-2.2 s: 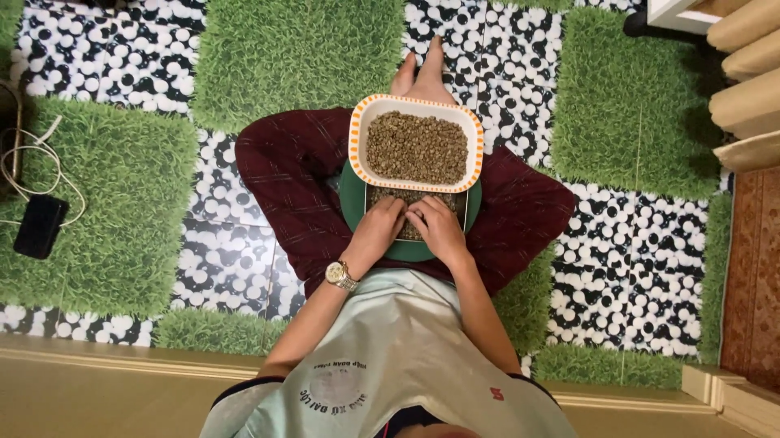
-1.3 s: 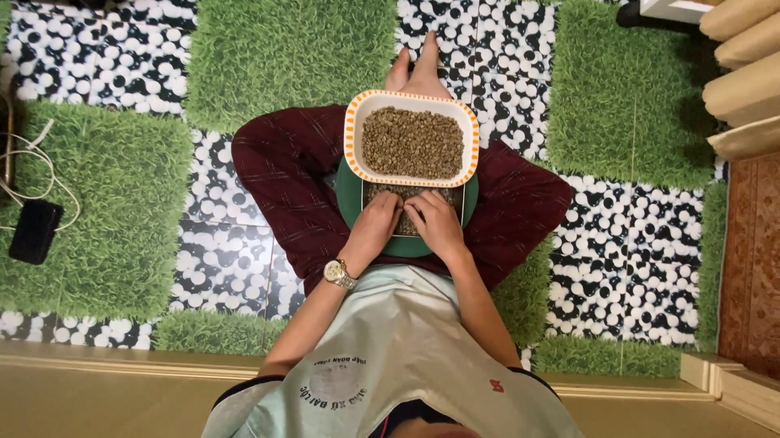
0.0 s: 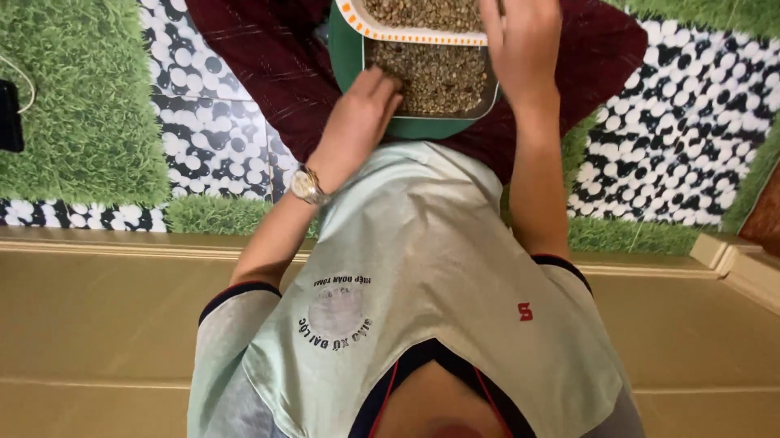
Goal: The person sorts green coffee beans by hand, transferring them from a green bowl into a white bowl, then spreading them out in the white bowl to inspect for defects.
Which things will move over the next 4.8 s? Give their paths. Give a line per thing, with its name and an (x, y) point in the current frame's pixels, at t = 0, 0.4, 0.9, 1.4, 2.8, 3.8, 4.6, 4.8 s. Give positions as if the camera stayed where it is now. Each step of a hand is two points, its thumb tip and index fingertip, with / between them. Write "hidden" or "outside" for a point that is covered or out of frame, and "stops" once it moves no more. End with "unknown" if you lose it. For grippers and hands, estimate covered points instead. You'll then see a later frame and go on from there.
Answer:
left hand: (396, 99)/(394, 89) (382, 76)/(383, 65) (382, 72)/(389, 54) (385, 84)/(396, 71) (379, 66)/(393, 52) (404, 72)/(396, 67) (396, 77)/(387, 79) (382, 47)/(372, 47)
right hand: (478, 11)/(476, 10) (419, 94)/(416, 76) (417, 77)/(417, 69) (436, 63)/(438, 60) (409, 74)/(413, 72) (415, 80)/(414, 76) (455, 88)/(455, 77) (455, 93)/(457, 81)

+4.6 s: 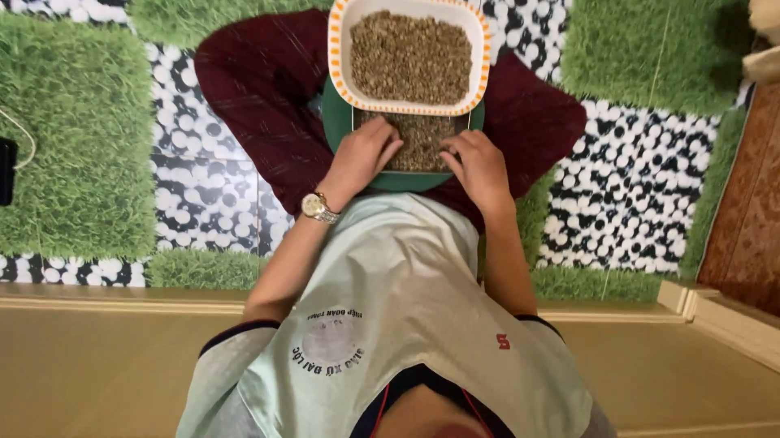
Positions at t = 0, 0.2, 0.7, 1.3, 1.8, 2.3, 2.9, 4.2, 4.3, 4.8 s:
left hand: (397, 141)/(390, 143) (388, 118)/(381, 117) (391, 118)/(388, 114) (404, 141)/(409, 134) (403, 142)/(411, 139) (409, 137)/(416, 129) (382, 36)/(378, 20) (379, 135)/(389, 127) (378, 136)/(389, 127) (406, 136)/(393, 132)
right hand: (445, 152)/(445, 143) (444, 156)/(445, 147) (442, 155)/(439, 133) (437, 137)/(435, 135) (434, 149)/(446, 156) (455, 112)/(459, 106) (425, 146)/(430, 130) (424, 148)/(431, 142) stops

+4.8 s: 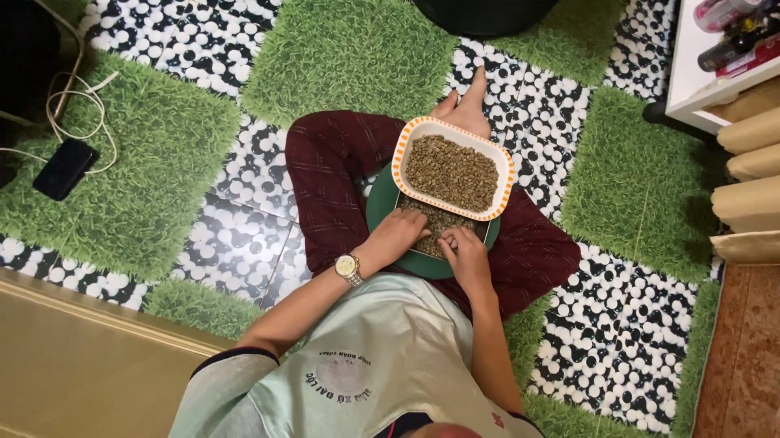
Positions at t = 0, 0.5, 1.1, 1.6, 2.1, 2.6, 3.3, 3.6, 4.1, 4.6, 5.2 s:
left hand: (429, 230)/(418, 225) (417, 232)/(423, 229) (446, 154)/(439, 146) (438, 191)/(435, 176) (414, 232)/(421, 227) (418, 232)/(428, 225) (420, 231)/(428, 226) (425, 232)/(433, 224) (423, 235)/(430, 226) (421, 235)/(428, 233) (422, 237)/(428, 234)
right hand: (441, 241)/(444, 238) (445, 239)/(445, 234) (450, 240)/(451, 234) (473, 188)/(474, 183) (441, 239)/(447, 234) (438, 241)/(440, 233) (435, 242)/(437, 237) (437, 240)/(440, 237) (440, 240)/(440, 231) (442, 238)/(442, 232) (443, 241)/(447, 236)

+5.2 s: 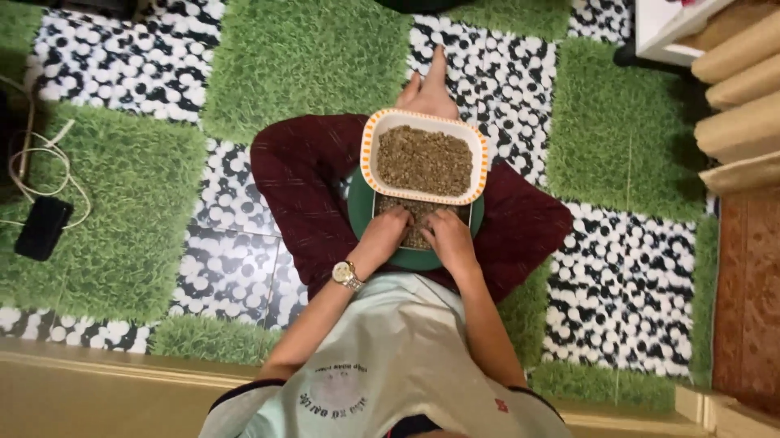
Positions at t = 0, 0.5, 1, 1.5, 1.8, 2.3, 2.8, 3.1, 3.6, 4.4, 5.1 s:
left hand: (403, 230)/(408, 226) (405, 226)/(408, 222) (402, 223)/(406, 221) (411, 228)/(404, 224) (394, 166)/(389, 162) (415, 213)/(403, 204) (408, 218)/(410, 226) (408, 221)/(410, 228) (410, 225)/(408, 236) (396, 230)/(405, 227) (411, 169)/(406, 162)
right hand: (424, 231)/(427, 224) (424, 237)/(424, 230) (422, 234)/(424, 230) (438, 177)/(446, 177) (419, 230)/(424, 221) (423, 238)/(426, 232) (423, 234)/(425, 229) (416, 236)/(419, 225) (419, 236)/(419, 230) (447, 189)/(442, 182) (431, 219)/(433, 214)

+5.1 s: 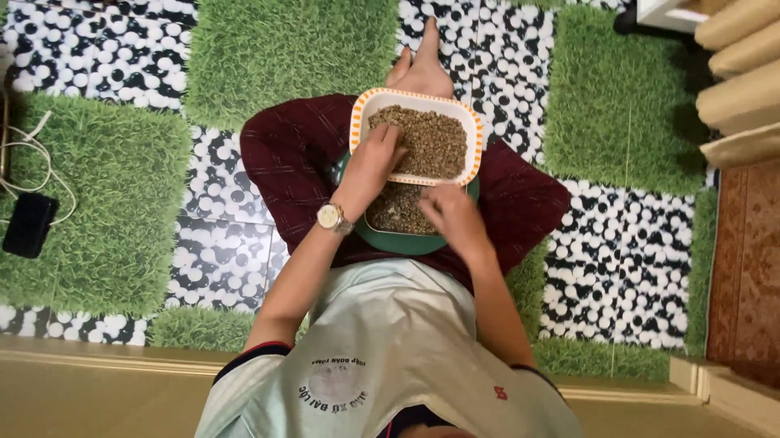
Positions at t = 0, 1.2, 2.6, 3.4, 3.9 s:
left hand: (402, 150)/(397, 142) (386, 202)/(393, 199) (394, 213)/(395, 201) (402, 210)/(396, 207) (408, 209)/(395, 212)
right hand: (424, 201)/(426, 197) (411, 213)/(411, 209) (409, 210)/(411, 204) (413, 207)/(412, 204) (415, 204)/(410, 199)

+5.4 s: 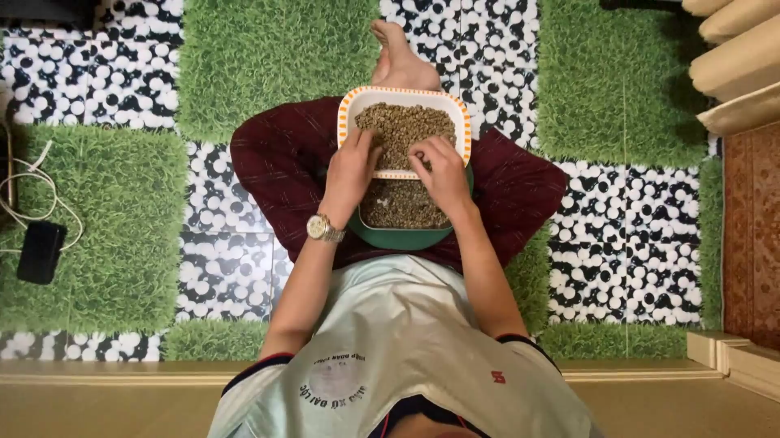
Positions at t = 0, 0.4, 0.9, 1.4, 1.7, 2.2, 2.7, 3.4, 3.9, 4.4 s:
left hand: (380, 152)/(376, 143) (398, 210)/(390, 201) (390, 212)/(388, 196) (382, 210)/(392, 196) (383, 208)/(390, 200) (389, 207)/(393, 204) (390, 211)/(396, 199) (387, 217)/(394, 202) (383, 172)/(382, 149) (374, 212)/(377, 205)
right hand: (413, 156)/(411, 154) (407, 145)/(408, 142) (410, 213)/(409, 209) (399, 208)/(402, 198) (402, 210)/(402, 207) (403, 206)/(402, 203) (408, 212)/(406, 206) (406, 209)/(406, 202) (414, 168)/(414, 158) (401, 217)/(396, 204)

